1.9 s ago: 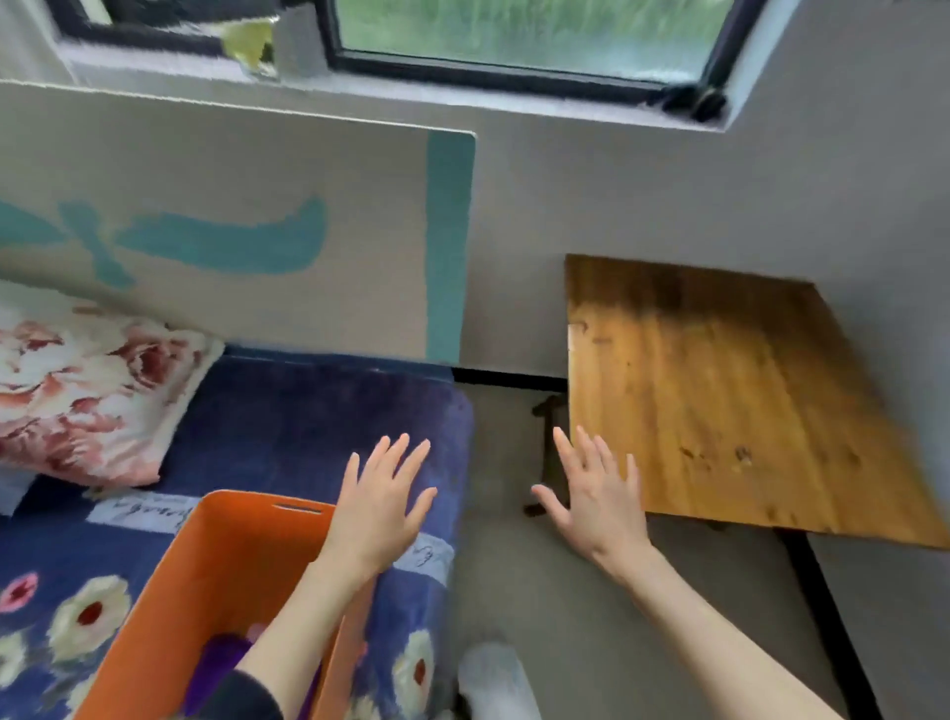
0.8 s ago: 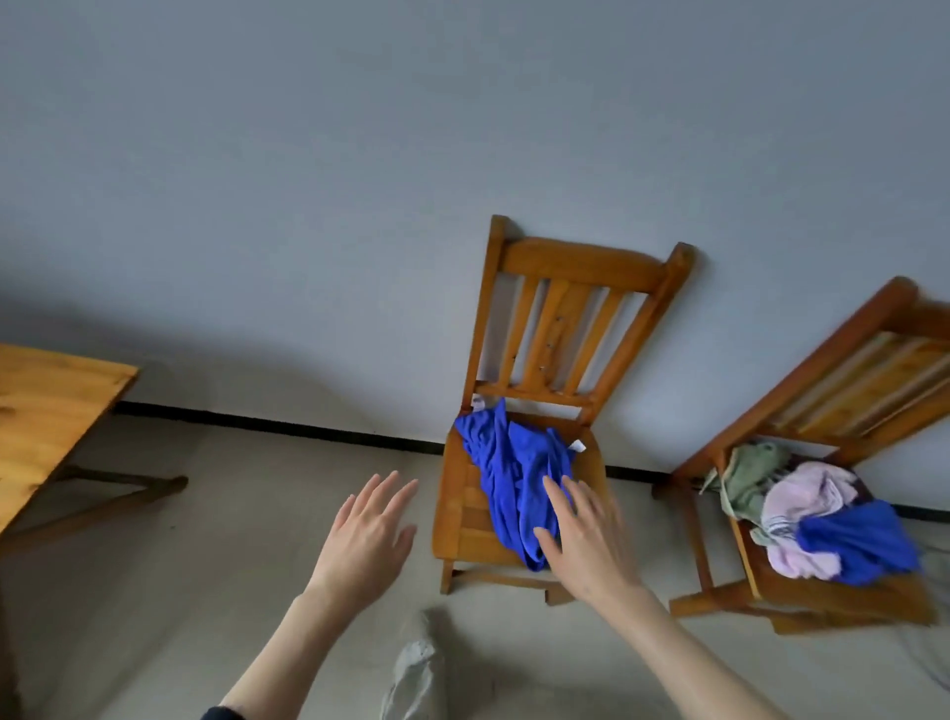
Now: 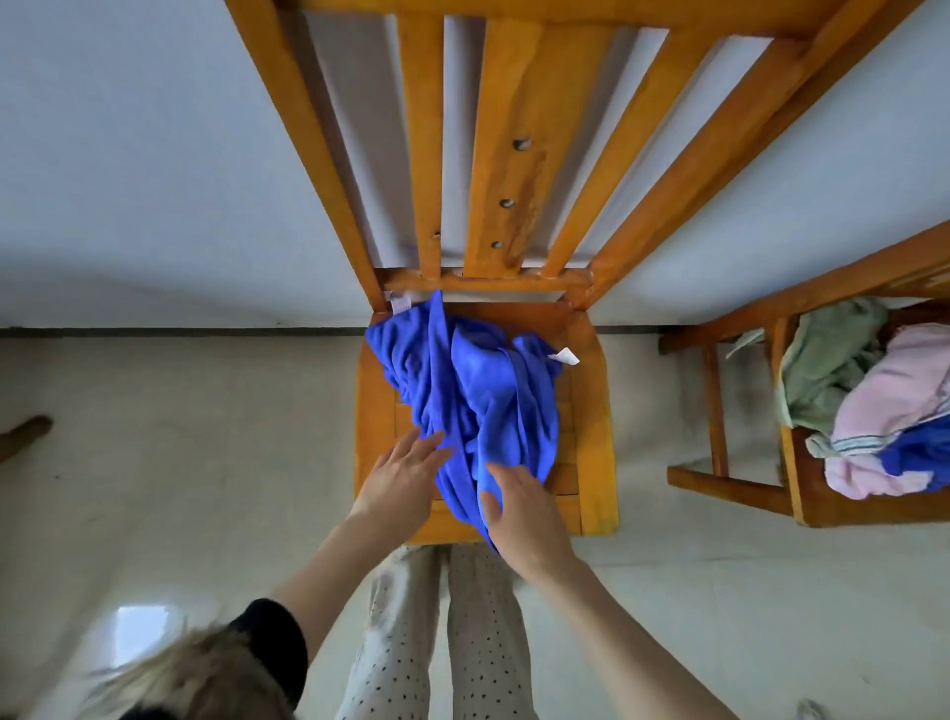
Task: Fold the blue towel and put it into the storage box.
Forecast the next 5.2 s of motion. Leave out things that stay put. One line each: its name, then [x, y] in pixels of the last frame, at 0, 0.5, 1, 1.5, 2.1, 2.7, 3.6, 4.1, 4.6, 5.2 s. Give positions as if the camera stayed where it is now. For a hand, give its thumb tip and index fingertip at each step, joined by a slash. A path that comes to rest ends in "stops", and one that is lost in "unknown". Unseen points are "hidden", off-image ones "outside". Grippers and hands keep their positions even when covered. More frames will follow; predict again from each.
blue towel: [457, 404] [459, 405] [453, 414] [434, 483] [441, 604] hidden hidden outside outside outside
left hand: [425, 469]/[452, 433] [418, 470]/[437, 461] [414, 448]/[420, 444] [342, 489]/[361, 477] unknown
right hand: [483, 482]/[488, 455] [480, 479]/[483, 457] [490, 478]/[491, 475] [558, 473]/[559, 470] [627, 488]/[593, 457] unknown

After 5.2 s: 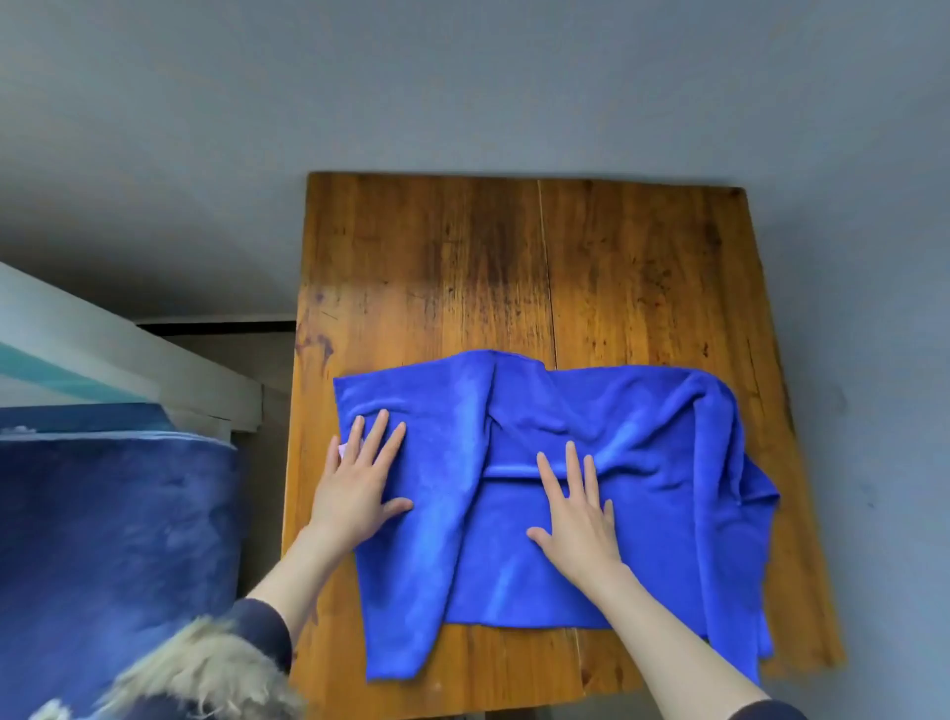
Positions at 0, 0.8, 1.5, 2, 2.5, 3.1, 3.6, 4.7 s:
blue towel: [546, 502] [519, 493] [519, 489] [509, 492] [545, 489] [584, 498] [559, 482] [485, 520]
left hand: [415, 494]/[396, 418] [387, 506]/[376, 412] [462, 574]/[454, 475] [631, 546]/[631, 474] [665, 541]/[681, 450] [696, 447]/[699, 460] [711, 441]/[713, 450] [432, 347]/[443, 357]
right hand: [528, 524]/[544, 449] [470, 604]/[447, 510] [529, 543]/[544, 473] [727, 526]/[735, 483] [773, 460]/[775, 422] [745, 496]/[720, 468] [822, 536]/[821, 526] [441, 576]/[449, 581]

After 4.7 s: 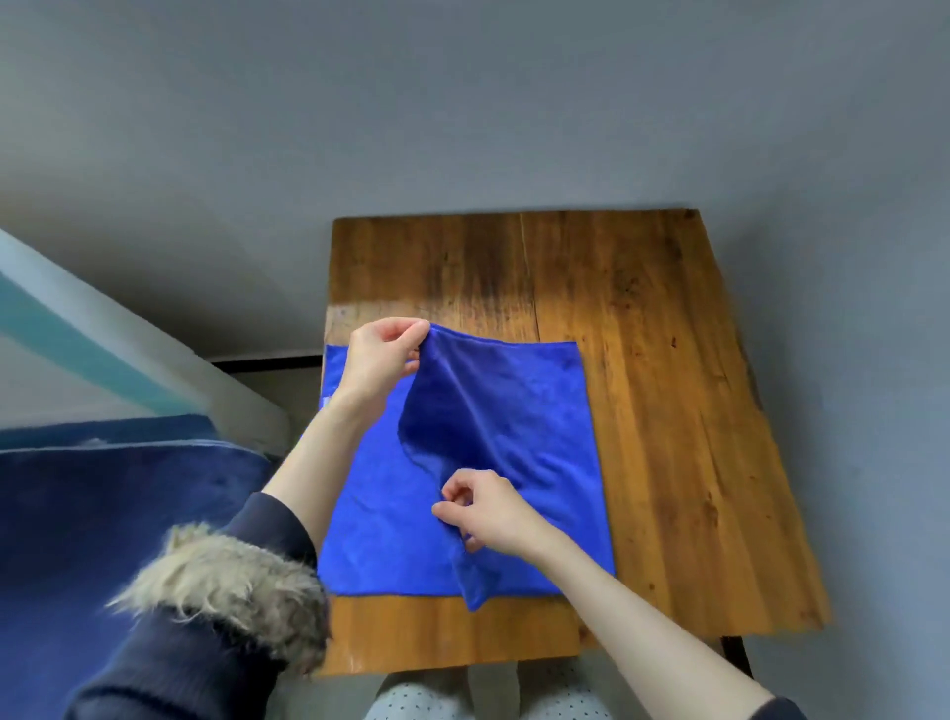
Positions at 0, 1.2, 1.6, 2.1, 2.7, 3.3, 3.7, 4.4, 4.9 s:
blue towel: [472, 460] [517, 454] [573, 516] [579, 515] [596, 495] [578, 502] [582, 500] [562, 479] [541, 351]
left hand: [425, 323]/[432, 330] [461, 422]/[460, 383] [552, 438]/[563, 403] [468, 432]/[457, 420] [462, 395]/[466, 401] [458, 386]/[451, 376] [466, 391]/[456, 388] [410, 376]/[427, 389] [298, 249]/[335, 265]
right hand: [438, 507]/[445, 509] [577, 470]/[588, 434] [638, 507]/[656, 535] [630, 400]/[639, 395] [696, 373]/[691, 371] [652, 366]/[652, 361] [643, 372]/[652, 370] [734, 367]/[723, 374] [788, 273]/[786, 261]

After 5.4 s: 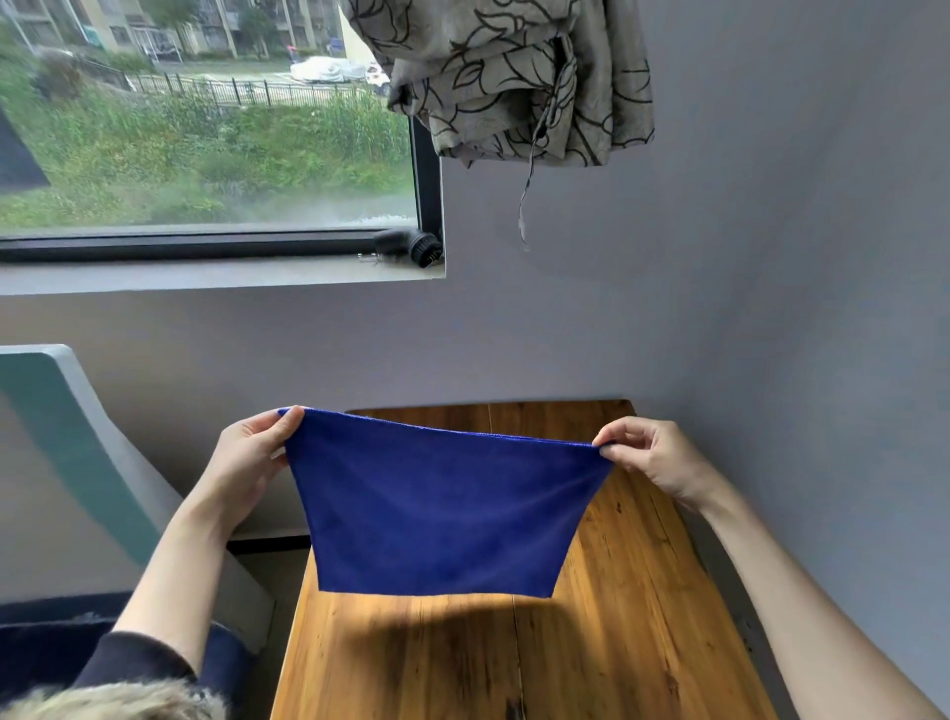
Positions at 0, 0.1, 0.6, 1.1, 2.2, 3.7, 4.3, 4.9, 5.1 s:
blue towel: [442, 512] [443, 513] [439, 502] [464, 487] [477, 536] [485, 612] stops
left hand: [301, 410]/[321, 418] [300, 408]/[319, 417] [311, 405]/[331, 413] [313, 405]/[327, 410] [354, 571]/[364, 576] [389, 553]/[384, 559] [452, 609]/[445, 576] [431, 599]/[422, 565] [386, 598]/[382, 571]
right hand: [600, 448]/[594, 447] [600, 449]/[591, 452] [593, 451]/[584, 453] [614, 412]/[605, 406] [612, 553]/[605, 555] [580, 541]/[578, 541] [511, 597]/[518, 564] [538, 586]/[546, 554] [519, 612]/[533, 576]

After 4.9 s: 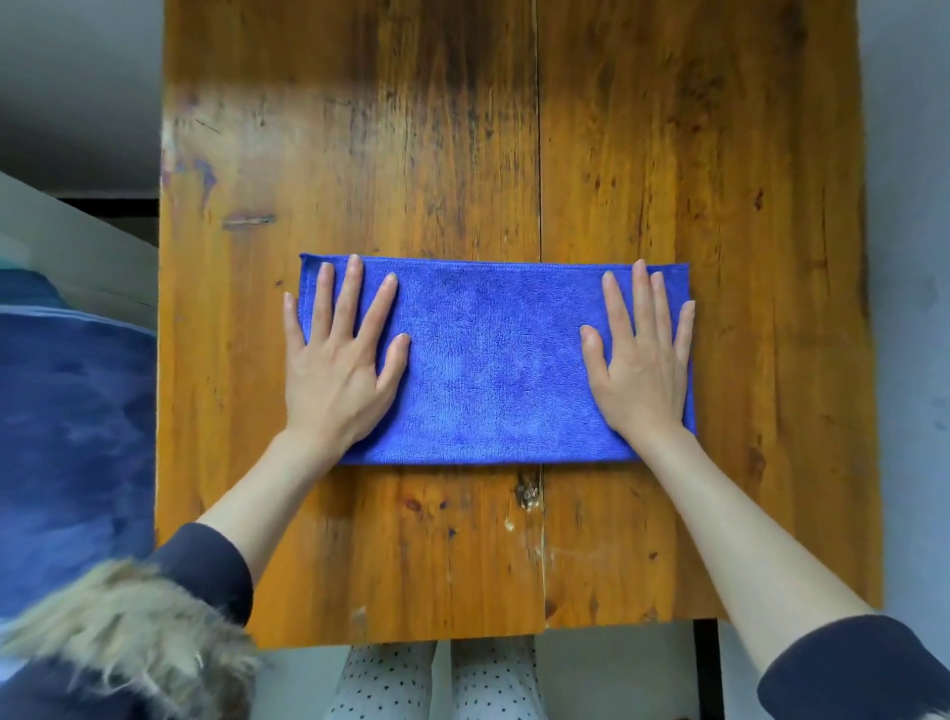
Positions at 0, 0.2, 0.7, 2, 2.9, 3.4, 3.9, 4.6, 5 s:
blue towel: [496, 364] [496, 364] [502, 363] [518, 318] [565, 323] stops
left hand: [401, 336]/[385, 278] [317, 334]/[304, 286] [312, 350]/[302, 356] [411, 257]/[412, 245] [641, 331]/[641, 321] [568, 361]/[564, 313] [537, 293]/[550, 242] [552, 329]/[557, 281] [522, 319]/[529, 275]
right hand: [589, 325]/[611, 273] [553, 367]/[584, 312] [445, 377]/[463, 324] [551, 357]/[560, 308] [658, 375]/[638, 390] [646, 363]/[648, 386] [605, 306]/[622, 249] [601, 338]/[606, 289] [613, 344]/[615, 301]

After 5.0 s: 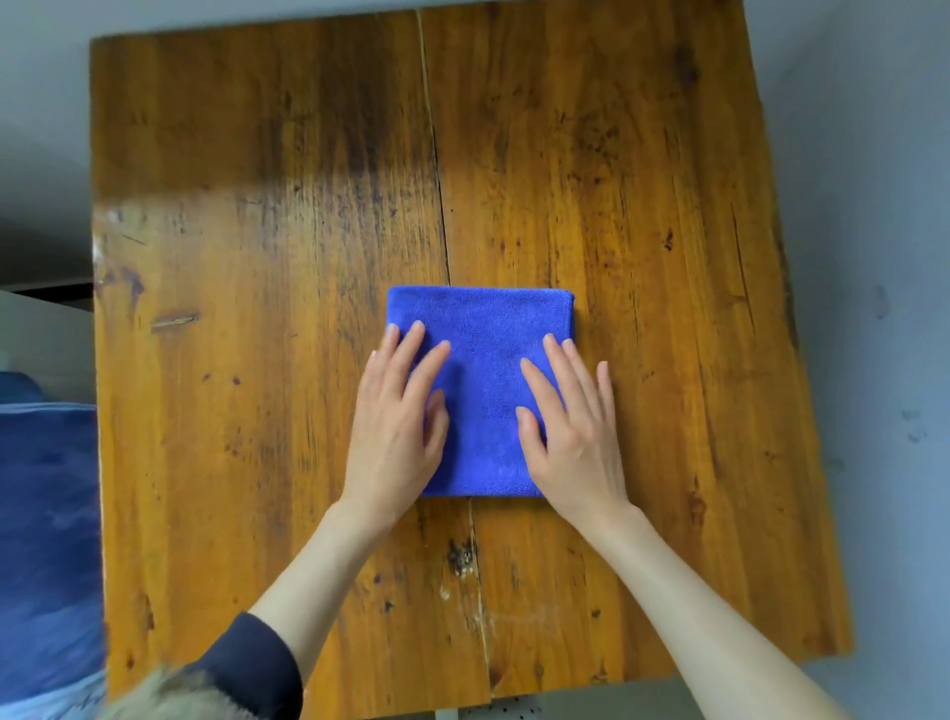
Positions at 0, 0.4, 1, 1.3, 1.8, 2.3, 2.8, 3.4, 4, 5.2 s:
blue towel: [481, 392] [479, 390] [480, 390] [483, 395] [470, 473] outside outside outside outside outside
left hand: [432, 389]/[437, 344] [405, 369]/[387, 354] [414, 373]/[402, 364] [414, 393]/[406, 367] [391, 482]/[382, 463] outside outside outside outside outside
right hand: [527, 402]/[529, 358] [556, 375]/[575, 366] [543, 372]/[562, 393] [544, 371]/[559, 377] [534, 438]/[536, 414] outside outside outside outside outside

